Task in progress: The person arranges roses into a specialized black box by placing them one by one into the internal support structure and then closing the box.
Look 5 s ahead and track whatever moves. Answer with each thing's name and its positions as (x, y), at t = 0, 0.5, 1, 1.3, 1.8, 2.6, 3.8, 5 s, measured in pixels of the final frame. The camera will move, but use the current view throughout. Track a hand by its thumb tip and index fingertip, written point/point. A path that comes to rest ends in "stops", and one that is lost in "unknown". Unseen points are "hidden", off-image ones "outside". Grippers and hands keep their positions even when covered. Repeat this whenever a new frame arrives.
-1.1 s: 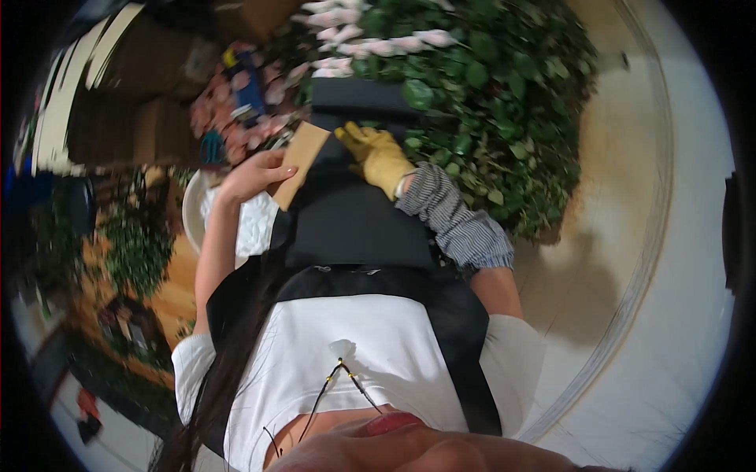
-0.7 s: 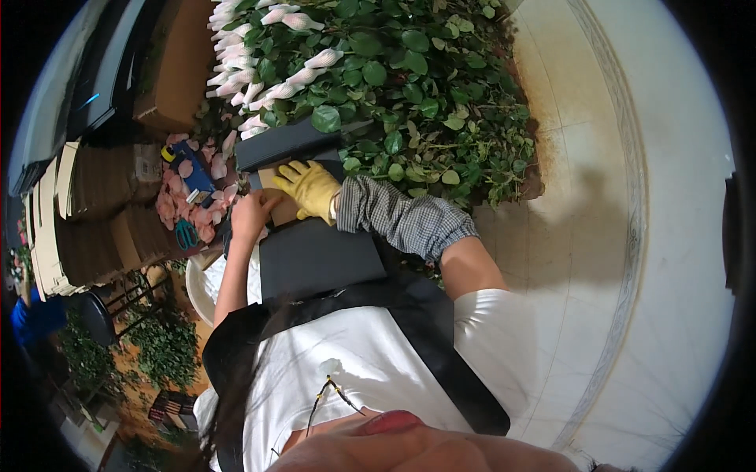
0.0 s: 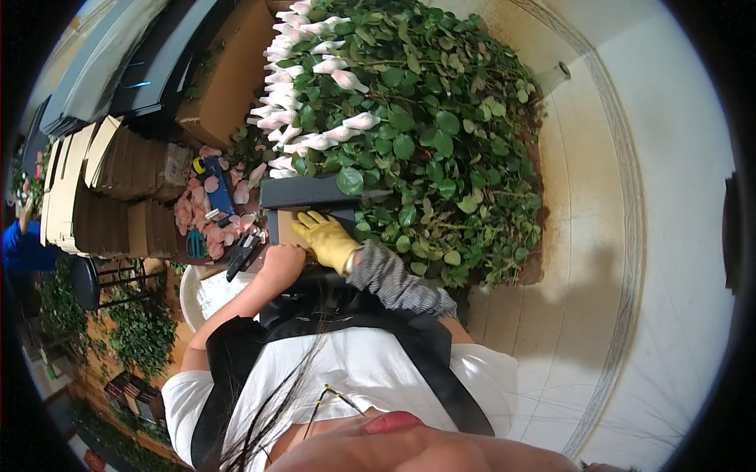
pink rose in white net sleeve: hidden (406, 52) (378, 213) (366, 255) (366, 261) (366, 261) hidden hidden
pink rose in white net sleeve: hidden hidden hidden hidden (384, 34) (360, 242) (362, 250) hidden
pink rose in white net sleeve: hidden hidden hidden hidden hidden hidden (368, 226) (372, 244)
left hand: (302, 256)/(293, 258) (306, 262)/(297, 261) (299, 245)/(299, 240) (298, 263)/(298, 246) (302, 260)/(302, 243) (304, 258)/(307, 235) (302, 255)/(307, 243) (288, 246)/(296, 232)
right hand: (308, 244)/(295, 221) (413, 56)/(414, 45) (411, 201)/(406, 200) (382, 243)/(369, 228) (412, 49)/(410, 41) (369, 256)/(362, 241) (398, 231)/(394, 224) (420, 229)/(424, 214)

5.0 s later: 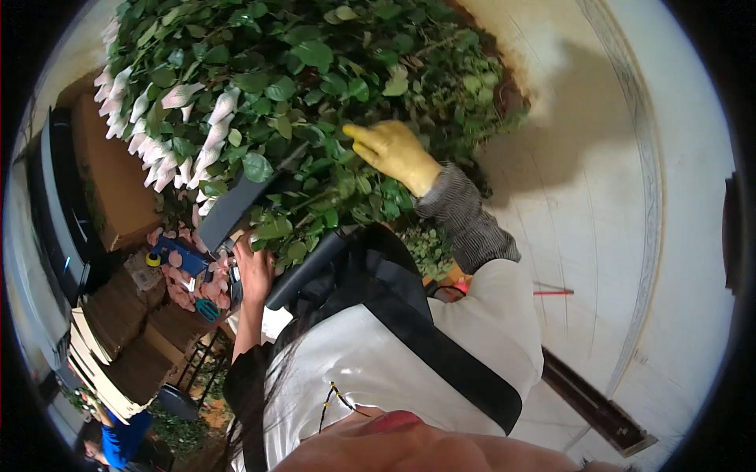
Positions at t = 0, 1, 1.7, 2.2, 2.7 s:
pink rose in white net sleeve: hidden (182, 16) (215, 20) (316, 183) (308, 181)
left hand: (267, 252)/(262, 238) (286, 253)/(260, 245) (284, 245)/(263, 244) (288, 250)/(265, 233) (279, 252)/(255, 234)
right hand: (360, 149)/(351, 132) (218, 2)/outside outside (351, 156)/(335, 159) (315, 98)/(302, 64)

